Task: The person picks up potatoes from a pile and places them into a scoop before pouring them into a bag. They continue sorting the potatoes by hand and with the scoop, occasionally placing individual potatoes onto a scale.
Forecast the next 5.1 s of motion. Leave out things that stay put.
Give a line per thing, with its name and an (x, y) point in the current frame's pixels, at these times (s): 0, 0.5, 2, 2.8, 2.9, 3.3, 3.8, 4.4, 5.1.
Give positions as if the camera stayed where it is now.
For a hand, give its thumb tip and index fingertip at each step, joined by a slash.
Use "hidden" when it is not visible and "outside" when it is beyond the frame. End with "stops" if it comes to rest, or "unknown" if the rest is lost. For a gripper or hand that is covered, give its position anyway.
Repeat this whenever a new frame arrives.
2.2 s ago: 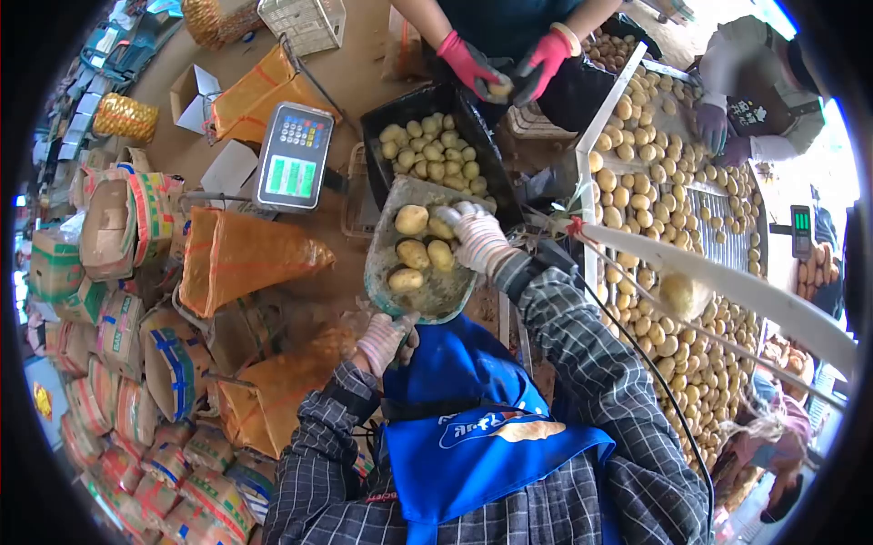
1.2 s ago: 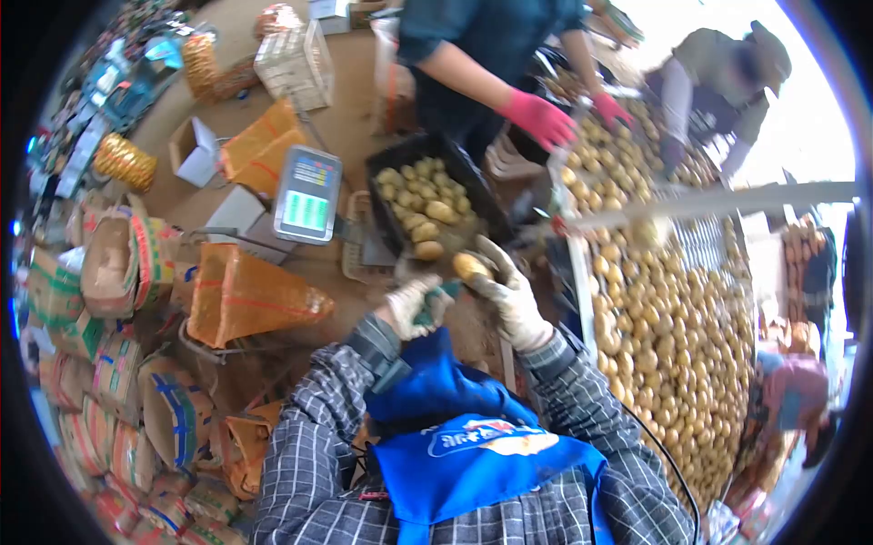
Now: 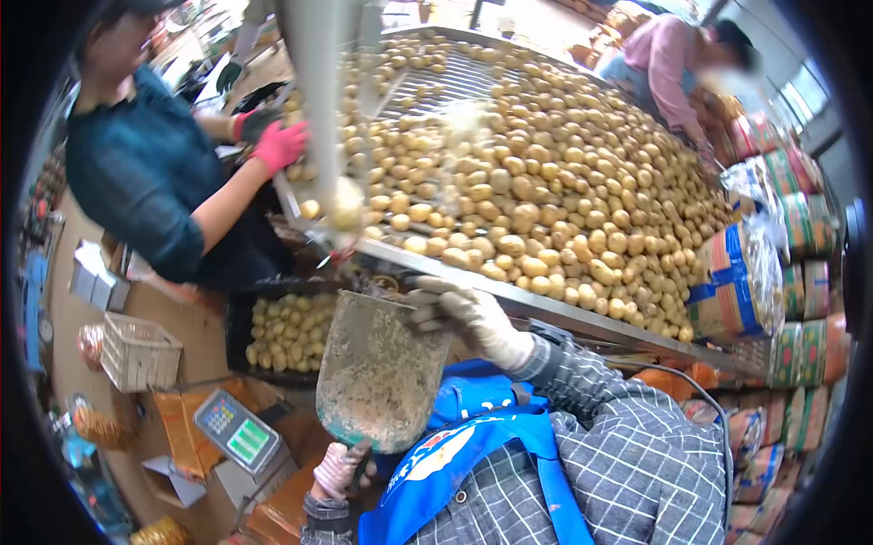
green metal scoop: (382, 371) (470, 241) (541, 209) (543, 208) (548, 208) (551, 213) (550, 195) (575, 205) (616, 216)
oval tan potato: hidden hidden (544, 221) (527, 231) (533, 231) (536, 240) (538, 225) (558, 226) (597, 233)
speckled tan potato: hidden hidden (552, 203) (543, 216) (547, 216) (547, 224) (549, 209) (571, 213) (608, 221)
round tan potato: hidden hidden hidden (621, 229) (630, 217) (559, 213) (562, 202) (585, 211) (623, 222)
long yellow potato: hidden hidden hidden hidden hidden hidden hidden (642, 246) (593, 208)
left hand: (366, 440)/(370, 458) (483, 315)/(489, 346) (522, 246)/(506, 265) (522, 244)/(508, 266) (528, 244)/(514, 266) (528, 247)/(515, 270) (529, 235)/(519, 260) (550, 234)/(540, 252) (592, 238)/(577, 256)
right hand: (447, 297)/(420, 282) (610, 253)/(602, 237) (608, 204)/(614, 189) (616, 237)/(626, 223) (632, 218)/(628, 217) (656, 227)/(633, 221) (573, 244)/(583, 223) (637, 243)/(644, 236) (669, 245)/(671, 239)

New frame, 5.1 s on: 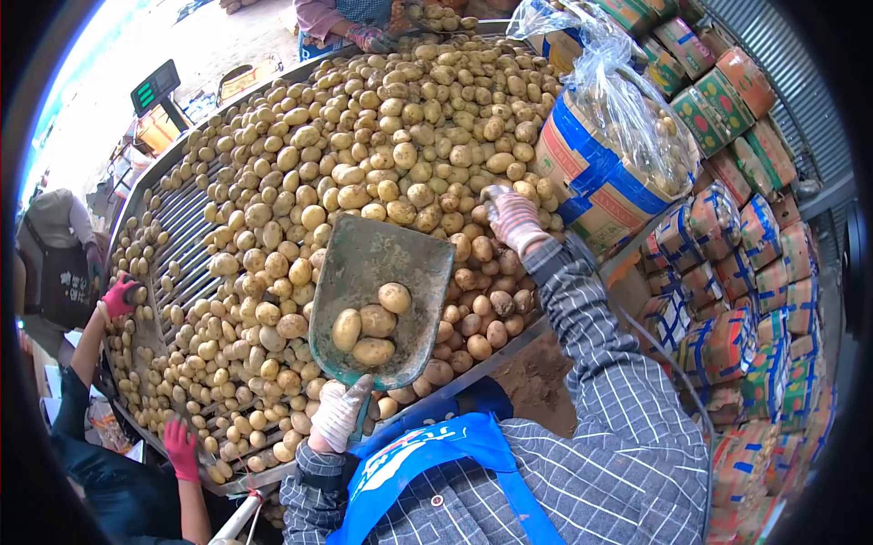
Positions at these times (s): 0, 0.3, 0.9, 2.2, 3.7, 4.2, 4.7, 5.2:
green metal scoop: (379, 300) (377, 292) (322, 309) (286, 364) (342, 390) (307, 366) (323, 352) (337, 326)
oval tan potato: (372, 352) (371, 339) (324, 354) hidden hidden hidden hidden hidden
speckled tan potato: (375, 320) (376, 309) (324, 323) (294, 375) hidden hidden hidden hidden
round tan potato: (394, 297) (396, 287) (336, 300) (297, 351) hidden hidden hidden hidden
long yellow potato: (346, 328) (344, 313) (296, 331) (271, 391) hidden hidden hidden hidden
left hand: (369, 376)/(374, 399) (366, 367)/(372, 389) (316, 380)/(325, 396) (301, 431)/(315, 455) (369, 463)/(372, 454) (327, 440)/(336, 447) (334, 426)/(341, 438) (345, 394)/(357, 416)
right hand: (488, 210)/(485, 198) (481, 215)/(471, 196) (452, 270)/(451, 220) (370, 374)/(355, 328) (386, 417)/(361, 387) (415, 345)/(415, 296) (390, 297)/(393, 255) (346, 208)/(341, 181)

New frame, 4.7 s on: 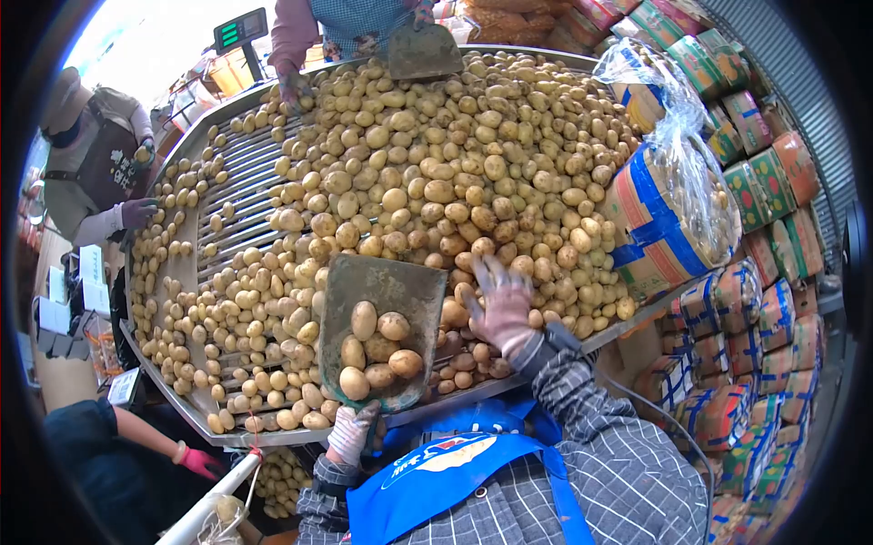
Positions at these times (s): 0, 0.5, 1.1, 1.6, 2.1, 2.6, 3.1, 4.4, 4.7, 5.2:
green metal scoop: (382, 330) (402, 308) (399, 306) (397, 305) (397, 307) (397, 307) (388, 312) (353, 423) (350, 470) (324, 493)
large round potato: hidden hidden hidden hidden (396, 188) (440, 241) (435, 268) hidden (345, 421) (355, 405)
pale yellow potato: hidden hidden hidden hidden hidden hidden hidden (338, 396) (312, 416) (322, 393)
left hand: (377, 403)/(379, 416) (398, 374)/(402, 397) (398, 371)/(399, 394) (376, 376)/(355, 376) (306, 233)/(303, 210) (348, 290)/(344, 274) (384, 380)/(378, 387) (378, 475)/(383, 477) (384, 515)/(394, 515) (330, 520)/(350, 515)
right hand: (463, 293)/(475, 256) (434, 200)/(432, 174) (379, 209)/(379, 188) (339, 195)/(325, 170) (415, 166)/(385, 181) (456, 213)/(426, 228) (425, 294)/(423, 236) (357, 408)/(325, 385) (322, 425)/(296, 403) (325, 381)/(323, 403)

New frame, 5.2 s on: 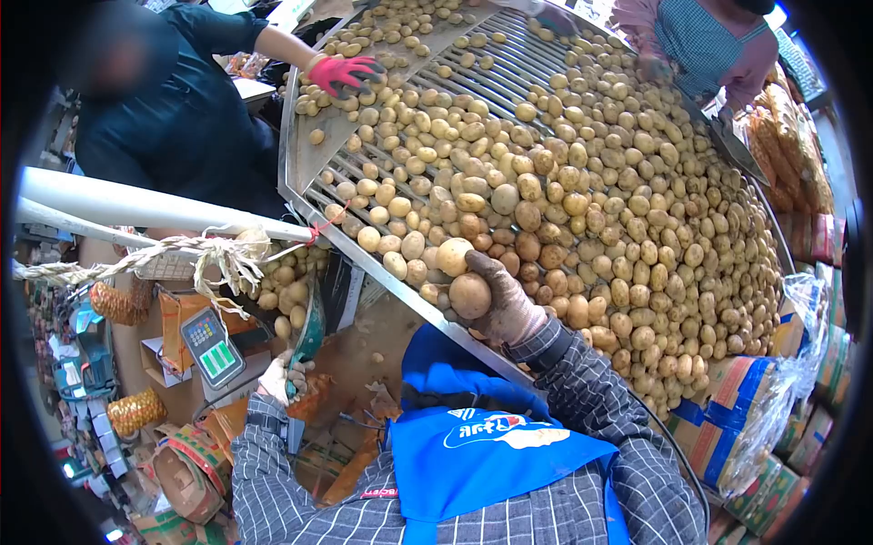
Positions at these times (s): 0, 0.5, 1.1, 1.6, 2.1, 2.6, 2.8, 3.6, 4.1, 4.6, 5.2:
green metal scoop: (311, 324) (361, 344) (457, 216) (446, 214) (446, 214) (446, 214) (446, 214) (446, 214) (500, 216) (421, 170) (451, 146)
large round potato: (469, 294) (489, 299) (479, 307) (360, 410) (263, 406) (224, 447) hidden hidden hidden hidden hidden
pale yellow potato: (456, 256) (478, 261) (471, 262) (341, 383) (244, 404) (219, 463) (207, 425) hidden hidden hidden hidden
left hand: (288, 348)/(308, 362) (326, 393)/(329, 413) (407, 289)/(411, 286) (318, 367)/(357, 346) (233, 410)/(242, 395) (211, 465)/(218, 463) (200, 425)/(204, 423) (268, 371)/(291, 354) (489, 278)/(508, 298) (424, 262)/(416, 294) (463, 248)/(462, 276)
right hand: (473, 250)/(442, 263) (501, 257)/(462, 264) (493, 261)/(462, 257) (345, 406)/(329, 362) (355, 343)/(356, 311) (277, 347)/(279, 325) (266, 352)/(270, 330) (409, 387)/(413, 359) (546, 364)/(549, 343) (562, 257)/(611, 209) (599, 266)/(642, 206)

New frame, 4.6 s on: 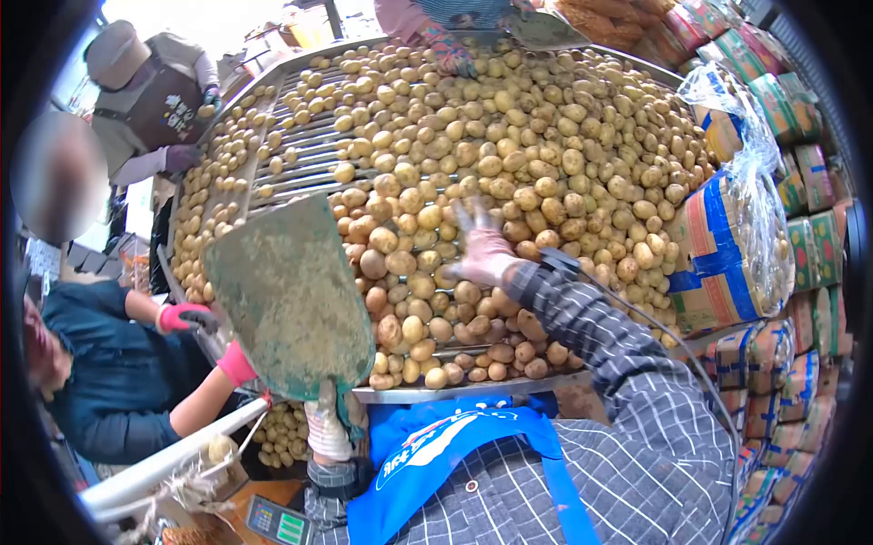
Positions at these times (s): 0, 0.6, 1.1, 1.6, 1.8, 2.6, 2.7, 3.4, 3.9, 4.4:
green metal scoop: (291, 300) (295, 265) (308, 268) (288, 298) (288, 297) (301, 299) (304, 300) (374, 291) (419, 276) (417, 252)
long speckled potato: hidden hidden hidden hidden hidden hidden hidden (536, 317) (673, 277) (658, 271)
left hand: (326, 381)/(343, 402) (338, 354)/(363, 366) (358, 346)/(381, 364) (342, 377)/(363, 393) (333, 381)/(352, 397) (342, 383)/(359, 399) (348, 383)/(365, 398) (408, 376)/(417, 389) (466, 356)/(471, 369) (461, 334)/(464, 338)
right hand: (448, 273)/(457, 198) (475, 261)/(472, 180) (529, 278)/(550, 207) (382, 267)/(393, 198) (452, 299)/(436, 223) (493, 326)/(487, 283) (513, 331)/(503, 295) (552, 303)/(525, 291) (660, 280)/(681, 256) (647, 270)/(662, 251)

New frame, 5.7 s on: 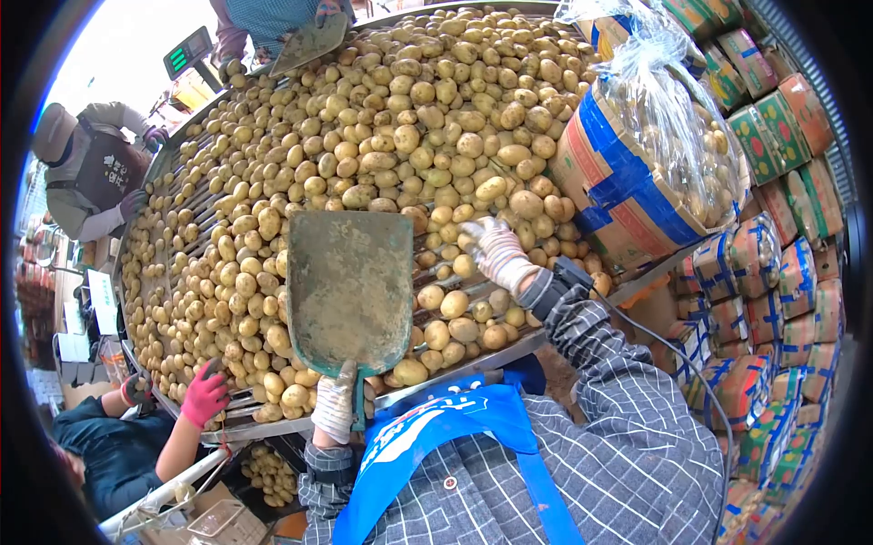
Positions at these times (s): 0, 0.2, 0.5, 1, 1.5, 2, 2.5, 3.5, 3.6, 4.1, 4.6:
green metal scoop: (351, 293) (355, 288) (344, 273) (352, 256) (353, 255) (355, 252) (354, 250) (368, 256) (370, 257) (369, 253) (338, 250)
golden potato: hidden (408, 246) (317, 314) (354, 300) (369, 281) (369, 280) (369, 281) (388, 286) (388, 290) (387, 284) (357, 279)
golden potato: hidden hidden hidden (335, 256) (338, 279) (338, 280) (337, 279) (355, 284) (356, 287) (354, 281) (326, 279)
round golden potato: hidden hidden hidden hidden (389, 127) (351, 252) (350, 253) (367, 257) (367, 258) (367, 252) (334, 252)
spotted golden potato: hidden hidden hidden hidden hidden hidden (379, 99) (390, 251) (394, 256) (394, 251) (362, 247)
left hand: (350, 361)/(366, 380) (350, 357)/(367, 384) (337, 339)/(352, 360) (339, 319)/(358, 345) (342, 319)/(357, 348) (344, 317)/(358, 346) (344, 317)/(360, 329) (359, 321)/(375, 345) (360, 322)/(375, 347) (357, 318)/(372, 348) (334, 315)/(350, 339)
right hand: (473, 249)/(464, 228) (414, 256)/(407, 224) (406, 159)/(397, 130) (423, 147)/(430, 110) (381, 143)/(378, 117) (401, 114)/(370, 89) (376, 123)/(376, 90) (458, 251)/(451, 232) (481, 205)/(483, 174) (492, 139)/(498, 109) (448, 161)/(442, 129)

